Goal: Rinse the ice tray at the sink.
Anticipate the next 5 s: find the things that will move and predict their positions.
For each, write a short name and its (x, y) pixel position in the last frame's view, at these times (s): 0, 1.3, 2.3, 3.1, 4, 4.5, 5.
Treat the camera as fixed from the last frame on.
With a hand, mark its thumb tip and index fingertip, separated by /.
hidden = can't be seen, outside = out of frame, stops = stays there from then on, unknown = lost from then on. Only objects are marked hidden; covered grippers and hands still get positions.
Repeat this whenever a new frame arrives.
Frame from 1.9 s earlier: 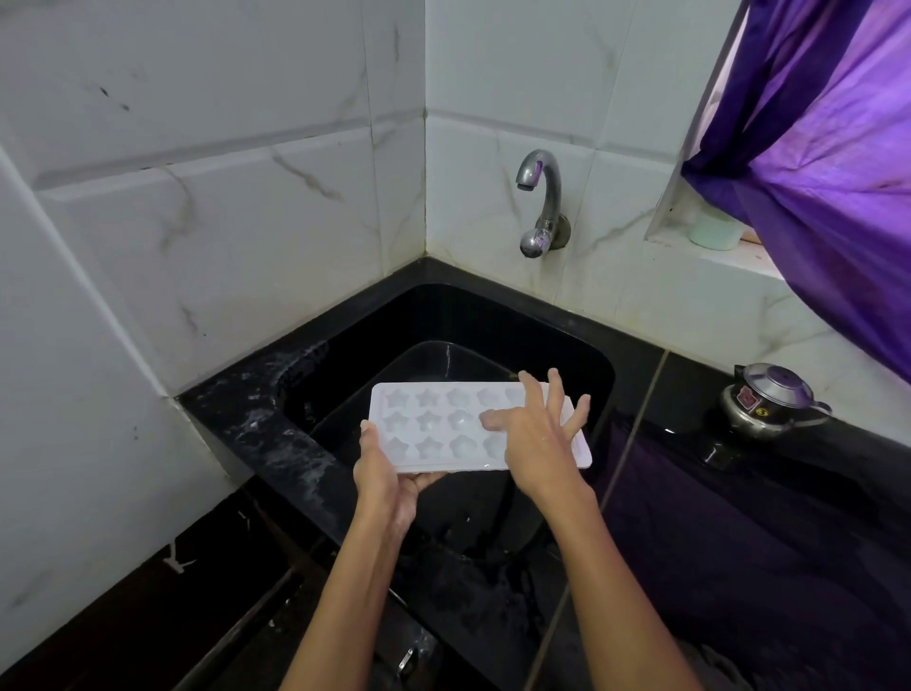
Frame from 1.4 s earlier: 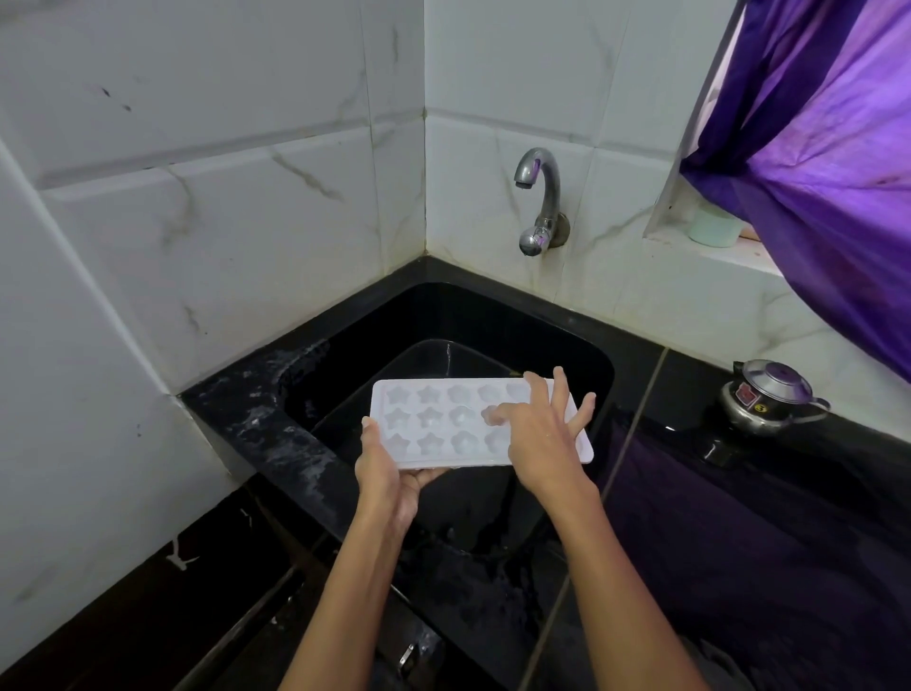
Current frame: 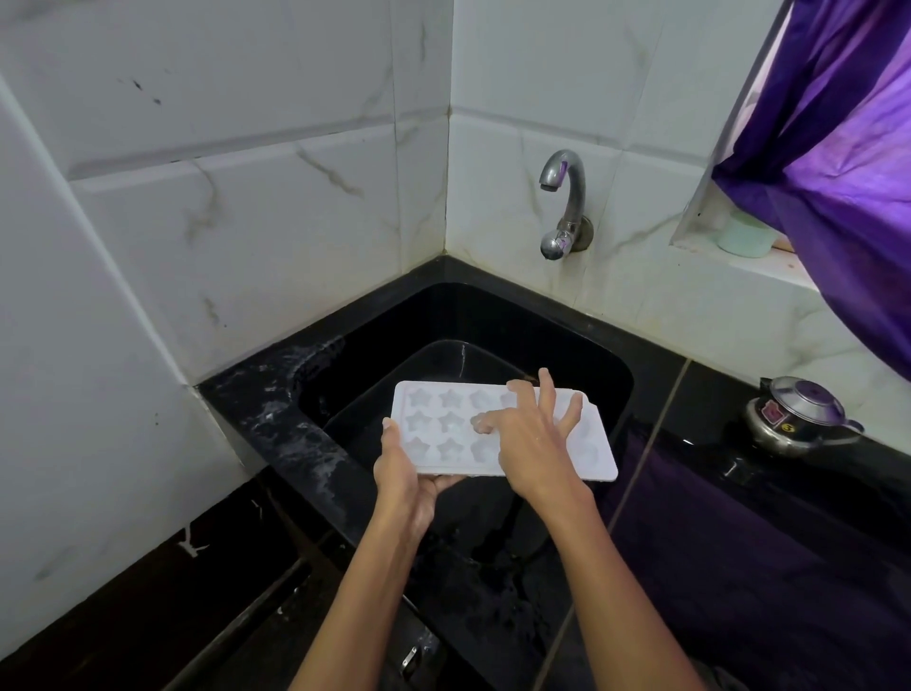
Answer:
white ice cube tray: (500, 430) (509, 434) (514, 440) (491, 424) (466, 415) (461, 409) (459, 409)
left hand: (395, 417)/(434, 422) (402, 419)/(443, 425) (405, 426)/(446, 430) (381, 415)/(423, 414) (360, 407)/(400, 408) (356, 403)/(393, 404) (356, 404)/(393, 405)
right hand: (533, 446)/(476, 419) (495, 449)/(451, 416) (443, 448)/(425, 419) (552, 425)/(498, 384) (585, 456)/(544, 414) stops

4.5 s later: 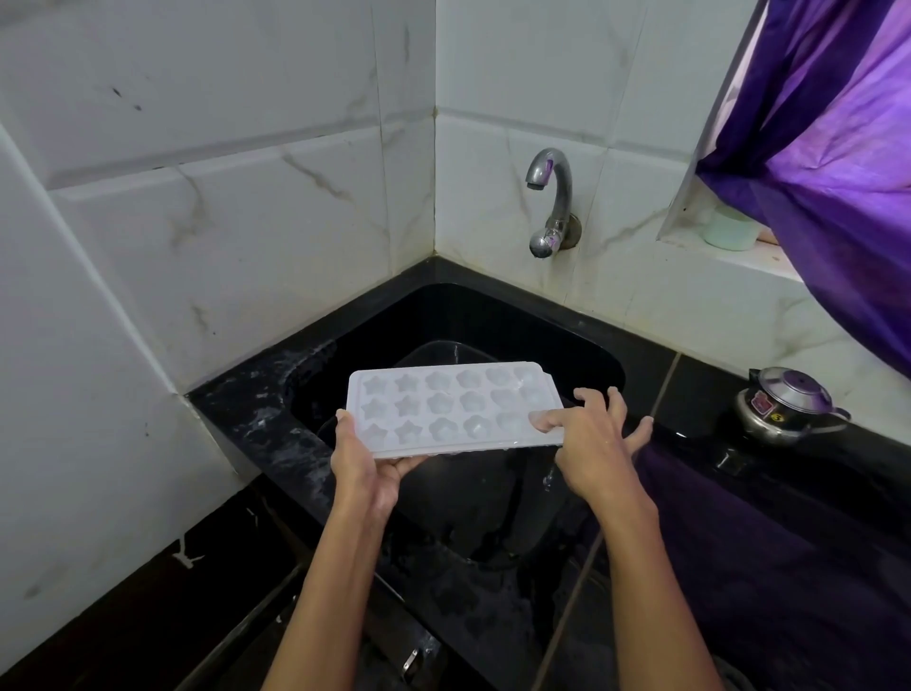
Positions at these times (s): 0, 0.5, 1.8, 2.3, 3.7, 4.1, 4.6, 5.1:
white ice cube tray: (454, 409) (453, 409) (464, 409) (464, 411) (479, 415) (487, 418) (495, 418) (499, 419)
left hand: (349, 407)/(386, 406) (349, 408)/(386, 407) (360, 407)/(397, 407) (359, 408)/(395, 407) (371, 407)/(409, 410) (378, 409)/(417, 410) (384, 409)/(426, 409) (389, 411)/(431, 414)
right hand: (582, 455)/(534, 409) (582, 454)/(536, 410) (567, 452)/(516, 430) (564, 451)/(521, 432) (547, 464)/(493, 429) (544, 459)/(493, 418) (526, 463)/(470, 434) (534, 463)/(478, 432)

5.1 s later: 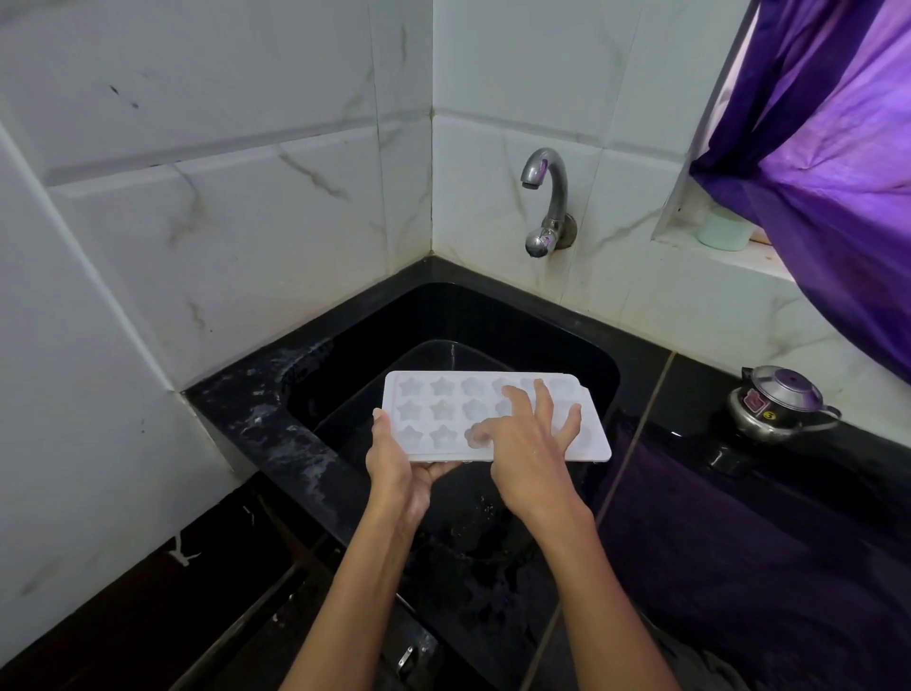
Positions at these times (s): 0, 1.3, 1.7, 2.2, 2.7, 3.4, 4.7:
right hand: (527, 458)/(472, 429) (490, 452)/(446, 422) (474, 455)/(435, 428) (472, 451)/(442, 433) (466, 451)/(443, 439) (418, 444)/(409, 439) (514, 378)/(511, 333)

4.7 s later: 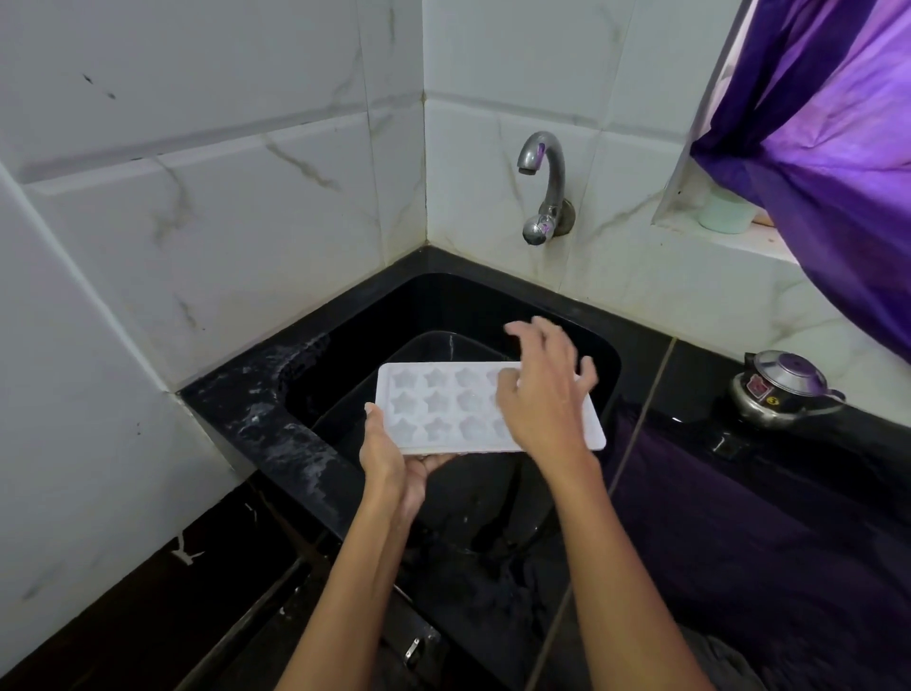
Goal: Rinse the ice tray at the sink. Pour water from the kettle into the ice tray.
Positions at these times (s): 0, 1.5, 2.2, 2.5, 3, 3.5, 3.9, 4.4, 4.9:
white ice cube tray: (487, 407) (502, 406) (493, 385) (525, 390) (735, 478) (795, 565) (790, 576) stops
left hand: (375, 401)/(416, 400) (457, 431)/(462, 449) (464, 410)/(467, 433) (476, 406)/(477, 420) (600, 439)/(607, 437) (664, 505)/(651, 488) (659, 514)/(649, 497) (752, 447)/(729, 433) (806, 388)/(787, 395)
right hand: (515, 371)/(511, 325) (508, 395)/(524, 365) (501, 392)/(509, 354) (538, 389)/(546, 358) (862, 503)/(873, 497) outside outside outside (822, 377)/(825, 395)

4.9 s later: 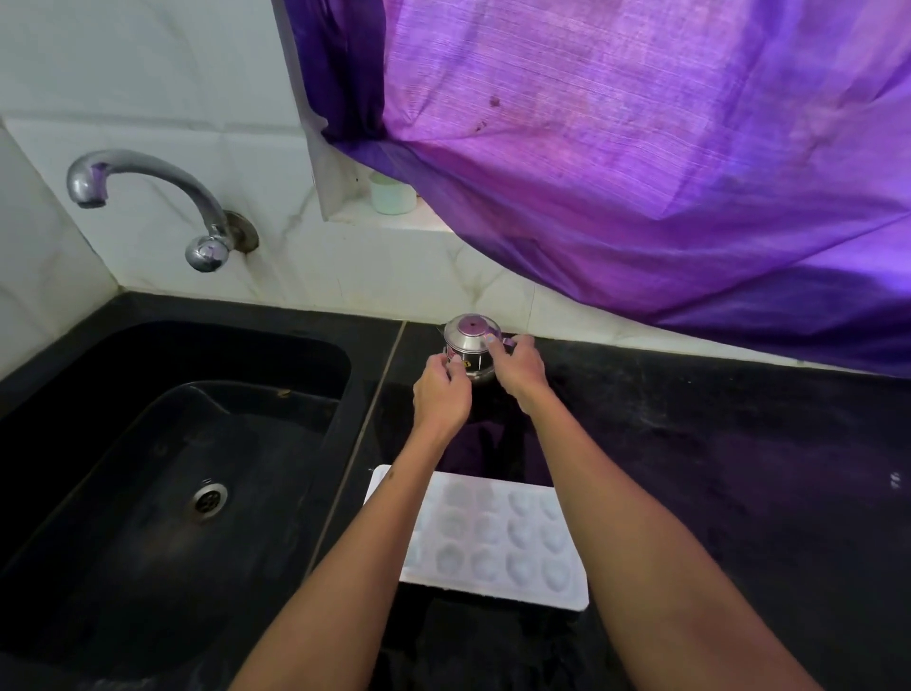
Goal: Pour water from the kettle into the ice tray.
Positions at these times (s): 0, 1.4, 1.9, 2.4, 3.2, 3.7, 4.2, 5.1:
small steel kettle: (473, 349) (633, 513) (628, 522) (626, 523) (631, 516) (626, 511) (594, 496) (597, 495)
left hand: (455, 354)/(455, 362) (605, 559)/(613, 529) (613, 567)/(623, 545) (622, 567)/(633, 556) (631, 560)/(639, 550) (603, 556)/(607, 525) (590, 552)/(591, 522) (587, 547)/(583, 518)
right hand: (487, 332)/(503, 343) (665, 499)/(677, 536) (649, 502)/(665, 535) (643, 496)/(659, 520) (641, 486)/(661, 508) (656, 497)/(661, 523) (619, 473)/(626, 479) (620, 470)/(627, 485)

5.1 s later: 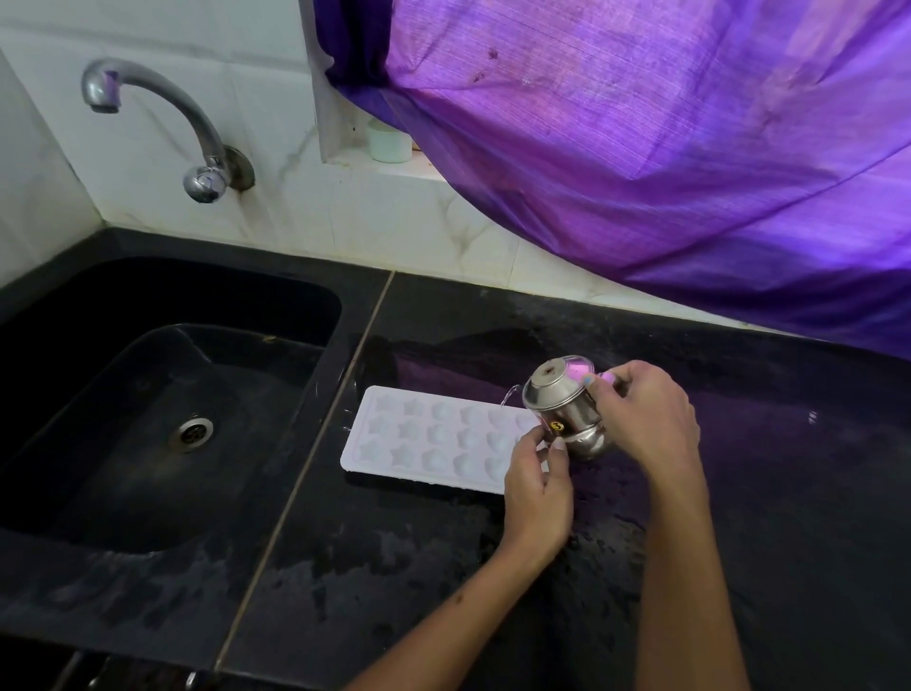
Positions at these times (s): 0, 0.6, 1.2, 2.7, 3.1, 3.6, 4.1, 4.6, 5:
small steel kettle: (568, 406) (539, 401) (533, 405) (501, 397) (500, 397) (493, 381) (470, 382) stops
left hand: (558, 439)/(555, 421) (540, 439)/(538, 414) (533, 445)/(529, 424) (494, 437)/(498, 416) (493, 438)/(495, 417) (478, 423)/(478, 397) (470, 428)/(469, 401) (467, 430)/(470, 403) (454, 419)/(454, 392)
right hand: (590, 370)/(595, 384) (557, 368)/(564, 378) (549, 371)/(553, 384) (517, 365)/(519, 375) (515, 368)/(517, 383) (504, 346)/(513, 355) (477, 352)/(482, 357) (478, 353)/(481, 360) (474, 342)/(481, 356)

